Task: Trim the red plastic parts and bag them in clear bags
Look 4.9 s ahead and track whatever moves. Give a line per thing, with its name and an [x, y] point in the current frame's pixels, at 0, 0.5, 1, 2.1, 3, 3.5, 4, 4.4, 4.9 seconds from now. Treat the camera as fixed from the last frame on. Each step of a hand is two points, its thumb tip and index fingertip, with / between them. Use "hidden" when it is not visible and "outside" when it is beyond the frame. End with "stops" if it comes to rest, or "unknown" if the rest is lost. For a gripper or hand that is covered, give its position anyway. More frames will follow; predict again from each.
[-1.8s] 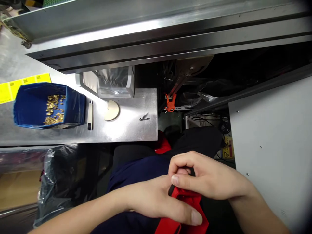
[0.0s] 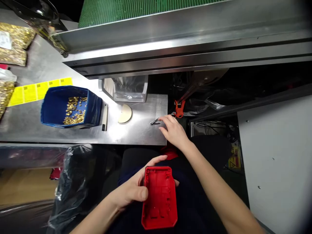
red plastic housing with black trim: [159, 198] [153, 200] [160, 195] [165, 197] [166, 200] [163, 196] [149, 178] [144, 165] [155, 161]
metal nail clipper: [156, 122] [161, 133] [163, 178] [166, 139] [163, 176] [172, 170] [151, 127] stops
left hand: [147, 194]/[166, 159] [138, 206]/[164, 168] [167, 211]/[173, 180] [160, 200]/[174, 175] [166, 202]/[175, 192] [158, 195]/[175, 182] [140, 157]/[162, 157] [136, 148]/[150, 154] [144, 154]/[151, 149]
right hand: [162, 128]/[159, 121] [162, 137]/[160, 135] [168, 184]/[160, 177] [165, 142]/[165, 140] [170, 181]/[163, 176] [176, 172]/[170, 170] [150, 131]/[152, 127] [151, 185]/[147, 160] [161, 170]/[161, 152]

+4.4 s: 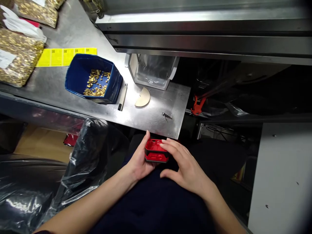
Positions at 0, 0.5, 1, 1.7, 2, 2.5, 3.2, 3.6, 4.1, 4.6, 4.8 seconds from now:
red plastic housing with black trim: [156, 151] [169, 150] [165, 159] [140, 161] [133, 167] [146, 168] [151, 170] [149, 170] [147, 170] stops
beige half-round sponge: [143, 98] [143, 98] [143, 98] [143, 98] [142, 98] [158, 170] [154, 173] [157, 172] [155, 173] [156, 170] [157, 165]
left hand: [149, 133]/[163, 142] [159, 140]/[165, 138] [161, 146]/[169, 153] [134, 143]/[147, 138] [127, 147]/[139, 149] [145, 144]/[158, 148] [152, 146]/[160, 151] [150, 145]/[159, 151] [147, 146]/[156, 151] stops
right hand: [162, 172]/[162, 147] [175, 160]/[175, 143] [182, 150]/[168, 142] [147, 109]/[152, 108] [139, 102]/[144, 97] [160, 176]/[162, 175] [159, 176]/[164, 177] [159, 173]/[164, 175] [155, 174]/[160, 176] [153, 172]/[160, 174] [155, 172]/[160, 173]

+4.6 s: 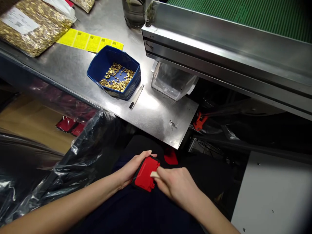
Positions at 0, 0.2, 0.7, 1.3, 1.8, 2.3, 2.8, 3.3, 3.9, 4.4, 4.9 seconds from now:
red plastic housing with black trim: [146, 174] [146, 173] [146, 172] [151, 168] [149, 167] [144, 168] [135, 157] [144, 153] [152, 151] [158, 160] [164, 159]
beige half-round sponge: [155, 175] [157, 170] [157, 169] [149, 182] [146, 176] [155, 173] [153, 113] stops
orange air blow gun: [200, 122] [200, 122] [200, 122] [200, 122] [200, 122] [200, 122] [200, 122] [198, 122] [176, 163] [191, 164] [190, 156]
left hand: [151, 149]/[157, 155] [152, 150]/[158, 156] [152, 149]/[158, 156] [163, 150]/[164, 164] [159, 148]/[163, 162] [149, 143]/[157, 152] [135, 142]/[144, 141] [147, 138]/[154, 137] [160, 150]/[158, 139] [160, 175]/[173, 145] [165, 174]/[177, 143]
right hand: [155, 176]/[160, 179] [156, 176]/[161, 178] [157, 175]/[162, 178] [155, 183]/[156, 183] [152, 179]/[157, 179] [160, 169]/[163, 171] [205, 121]/[199, 115] [202, 124]/[197, 117] [180, 167]/[183, 165] [192, 171]/[200, 171] [196, 163]/[200, 161]

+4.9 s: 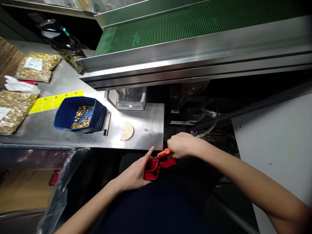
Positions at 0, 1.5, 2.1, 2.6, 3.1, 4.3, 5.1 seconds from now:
red plastic housing with black trim: [152, 168] [136, 153] [146, 139] [141, 138] stops
metal nail clipper: [149, 131] [149, 131] [153, 121] stops
orange air blow gun: [164, 154] [175, 117] stops
clear plastic bag: hidden hidden hidden hidden hidden [162, 145] [130, 164]
left hand: [152, 182]/[153, 148] [130, 143]/[134, 139] [142, 130]/[143, 131] [130, 98]/[129, 99] [127, 97]/[125, 99] [151, 140]/[151, 138] [119, 161]/[116, 167]
right hand: [173, 158]/[178, 154] [181, 119]/[178, 112] [159, 123]/[159, 121] [166, 162]/[163, 166] unknown

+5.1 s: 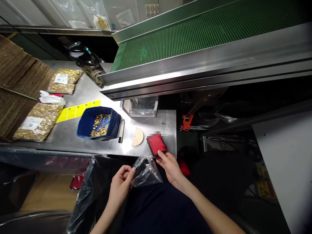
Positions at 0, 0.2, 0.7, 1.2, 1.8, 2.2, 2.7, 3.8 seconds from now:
red plastic housing with black trim: [156, 144] [173, 140] [171, 177] [169, 161] [176, 149] [172, 151] [163, 158] [157, 158]
clear plastic bag: [146, 172] [151, 171] [168, 161] [170, 158] [177, 150] [172, 151] [163, 158] [159, 158]
left hand: [135, 169]/[132, 174] [142, 168]/[139, 174] [160, 168]/[161, 169] [179, 174]/[181, 176] [170, 165]/[170, 168] [170, 167]/[171, 169] [155, 158]/[154, 168] [146, 152]/[140, 158]
right hand: [159, 150]/[156, 153] [172, 148]/[171, 145] [178, 189]/[178, 190] [178, 176]/[176, 178] [179, 155]/[176, 158] [176, 154]/[172, 157] [171, 156]/[171, 155] [174, 159]/[164, 154]

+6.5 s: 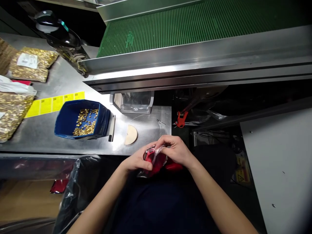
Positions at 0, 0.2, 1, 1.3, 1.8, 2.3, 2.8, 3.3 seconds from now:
red plastic housing with black trim: [155, 161] [157, 149] [162, 158] [160, 168] [155, 172] [161, 157] [157, 162] [153, 173]
clear plastic bag: [154, 161] [158, 149] [162, 156] [159, 166] [154, 171] [160, 154] [158, 161] [152, 171]
left hand: [152, 168]/[162, 144] [166, 165]/[161, 138] [164, 168]/[162, 141] [159, 151]/[171, 160] [147, 147]/[158, 155] [166, 167]/[163, 146] [157, 180]/[156, 154] [157, 183]/[149, 163]
right hand: [158, 149]/[157, 150] [163, 145]/[164, 146] [163, 166]/[162, 163] [171, 174]/[167, 182] [167, 155]/[169, 156] [169, 157]/[172, 159] [161, 169]/[163, 165] [157, 173]/[159, 171]

